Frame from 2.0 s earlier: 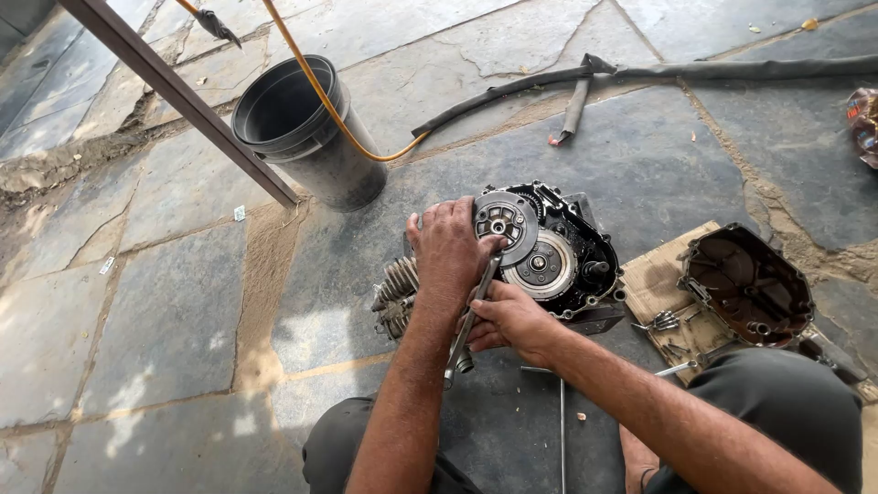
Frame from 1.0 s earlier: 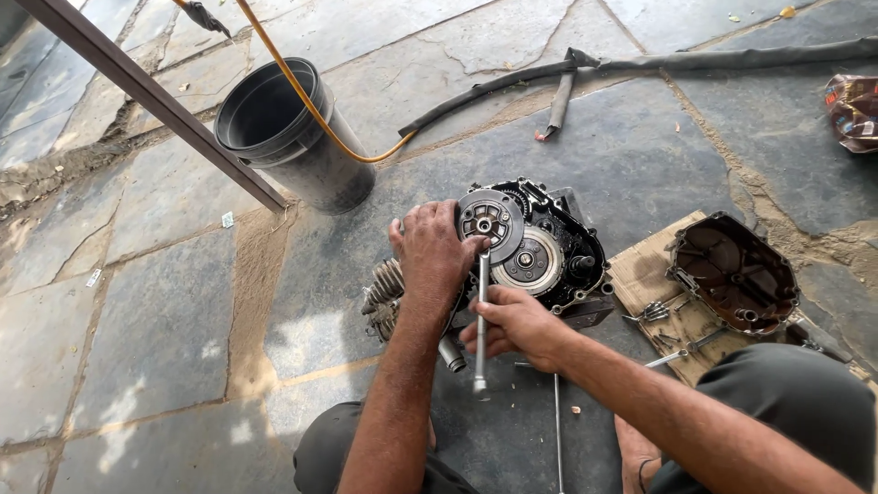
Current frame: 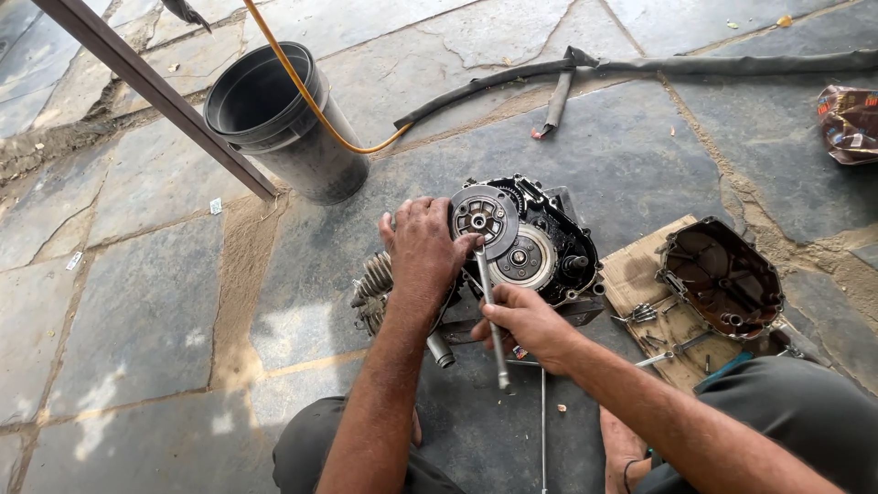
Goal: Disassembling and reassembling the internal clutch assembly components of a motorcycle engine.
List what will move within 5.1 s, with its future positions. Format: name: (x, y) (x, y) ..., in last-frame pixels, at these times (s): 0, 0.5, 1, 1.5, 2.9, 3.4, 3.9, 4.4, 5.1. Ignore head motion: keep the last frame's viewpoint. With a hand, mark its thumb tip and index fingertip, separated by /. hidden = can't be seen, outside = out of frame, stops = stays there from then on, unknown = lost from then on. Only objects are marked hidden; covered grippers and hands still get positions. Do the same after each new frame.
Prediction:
silver ring spanner: (492, 318) (503, 316) (565, 224) (562, 235) (514, 288) (522, 297) stops
left hand: (481, 243)/(447, 203) (475, 247)/(440, 208) (469, 237)/(463, 232) (474, 238)/(462, 243) (476, 242)/(474, 232) (481, 241)/(464, 237) (483, 243)/(469, 231) (480, 246)/(474, 235) (485, 245)/(470, 227)
right hand: (486, 302)/(481, 308) (481, 305)/(485, 312) (556, 234)/(566, 232) (551, 240)/(558, 235) (504, 282)/(499, 292) (509, 283)/(503, 294) stops

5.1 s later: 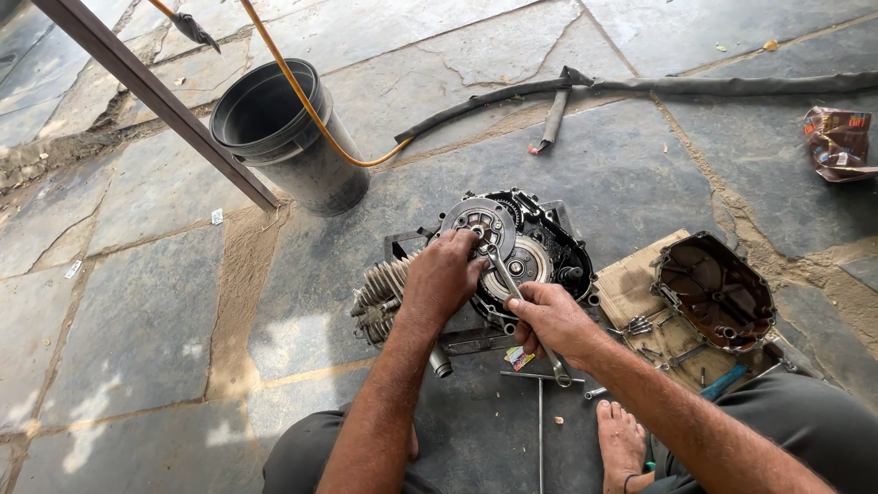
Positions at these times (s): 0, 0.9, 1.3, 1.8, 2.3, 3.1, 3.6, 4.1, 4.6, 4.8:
left hand: (485, 262)/(470, 244) (478, 257)/(476, 249) (486, 260)/(466, 245) (479, 263)/(475, 249) (478, 258)/(472, 251) (485, 252)/(466, 249) (479, 241)/(465, 262) (482, 257)/(482, 239) (478, 259)/(480, 243) (482, 260)/(476, 247)
right hand: (512, 301)/(508, 313) (519, 288)/(510, 295) (517, 293)/(510, 297) (514, 296)/(508, 299) (514, 297)/(510, 297) (517, 295)/(512, 300) stops

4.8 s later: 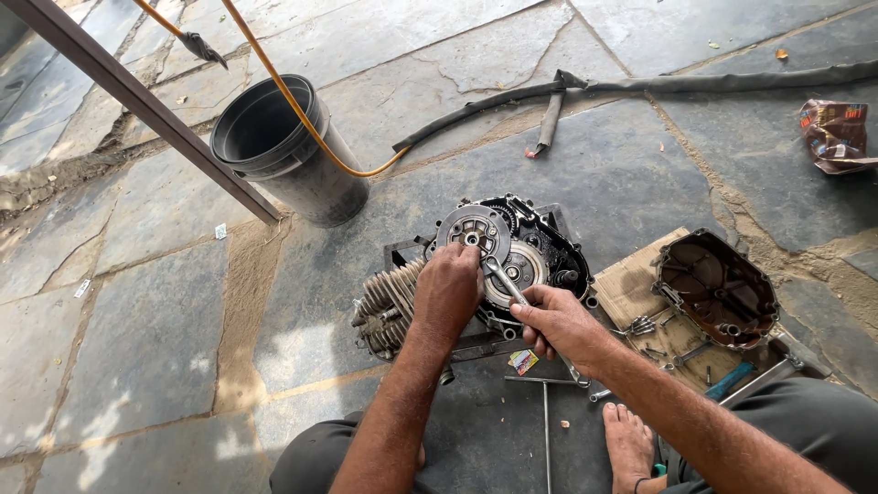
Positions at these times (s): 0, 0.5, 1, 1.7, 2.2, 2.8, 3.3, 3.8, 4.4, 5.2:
silver ring spanner: (535, 320) (546, 306) (561, 300) (662, 324) (678, 317) (634, 257) (487, 302) (488, 300) (572, 221) (581, 215)
small clutch bolt: hidden (514, 278) (539, 283) hidden hidden hidden hidden hidden hidden hidden
left hand: (477, 268)/(471, 255) (514, 276)/(514, 268) (536, 292)/(537, 276) (550, 288)/(541, 248) (542, 282)/(534, 244) (455, 253)/(441, 231) (443, 254)/(439, 218) (446, 261)/(443, 223) (480, 247)/(476, 223) (485, 247)/(476, 240)
right hand: (517, 307)/(512, 310) (532, 288)/(526, 296) (549, 285)/(544, 290) (653, 329)/(656, 328) (664, 322)/(671, 324) (630, 250)/(620, 246) (484, 283)/(475, 285) (482, 282)/(477, 287) (576, 234)/(570, 227) (585, 220)/(584, 217)

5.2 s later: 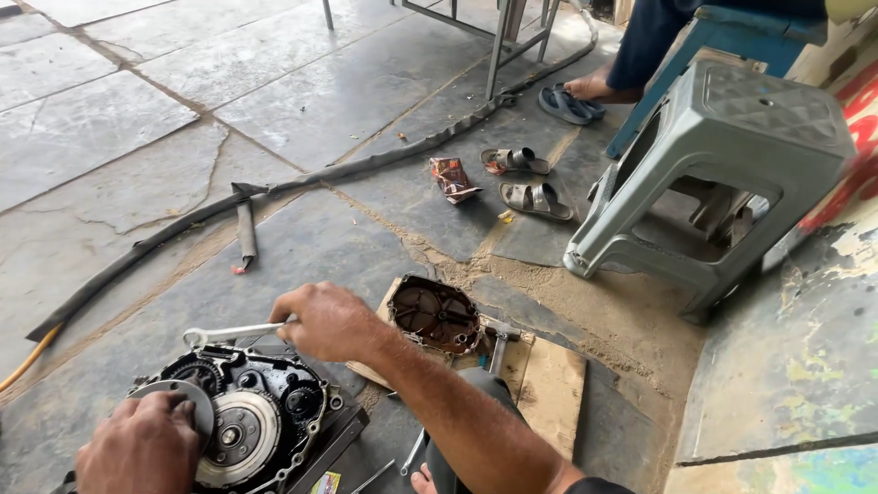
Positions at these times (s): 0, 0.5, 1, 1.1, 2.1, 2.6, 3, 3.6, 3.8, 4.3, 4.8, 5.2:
silver ring spanner: (272, 328) (274, 338) (261, 359) (261, 361) (270, 367) (273, 362) (275, 366) stops
left hand: (186, 409)/(171, 406) (184, 389)/(153, 403) (176, 405)/(150, 397) (179, 402)/(151, 397) (174, 405)/(162, 396) (162, 410)/(156, 398) (173, 400)/(152, 397) (169, 405)/(148, 400) (172, 409)/(161, 397) (178, 397)/(154, 396) (181, 399)/(149, 391) (174, 417)/(171, 391)
right hand: (277, 332)/(278, 327) (283, 348)/(278, 340) (262, 365)/(261, 351) (262, 365)/(260, 352) (266, 375)/(273, 356) (268, 372)/(278, 353) (266, 376)/(277, 355) (264, 378)/(280, 356) (264, 377)/(281, 356) (266, 377)/(281, 356) (265, 376)/(281, 350) (259, 379)/(277, 356)

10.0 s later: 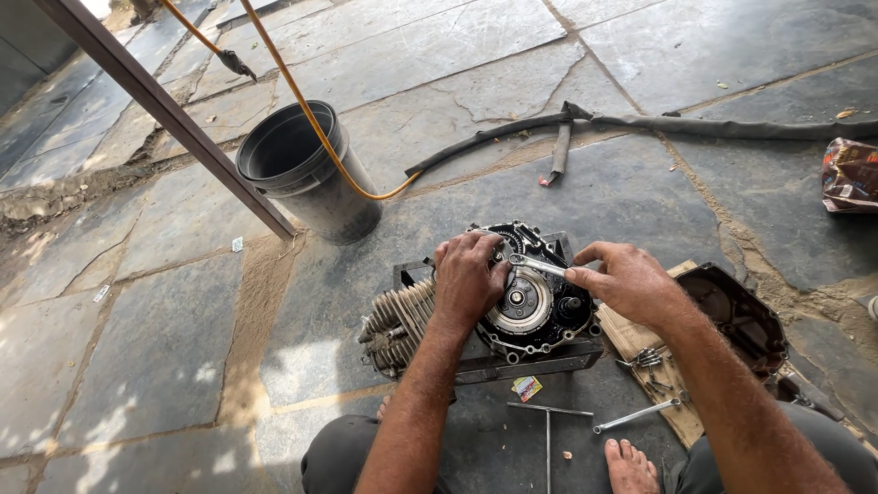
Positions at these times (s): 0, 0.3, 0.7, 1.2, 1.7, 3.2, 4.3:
silver ring spanner: (578, 276) (576, 275) (575, 274) (576, 273) (580, 252) (699, 362) (644, 438)
left hand: (507, 264)/(495, 242) (504, 259)/(492, 254) (504, 261)/(492, 253) (506, 263)/(491, 254) (536, 258)/(522, 245) (501, 306)/(462, 240) (487, 313)/(453, 249)
right hand: (568, 274)/(579, 267) (566, 276)/(575, 267) (566, 275)/(576, 266) (566, 273)/(576, 266) (564, 254)/(559, 270) (685, 374)/(700, 374) (658, 428)/(660, 425)

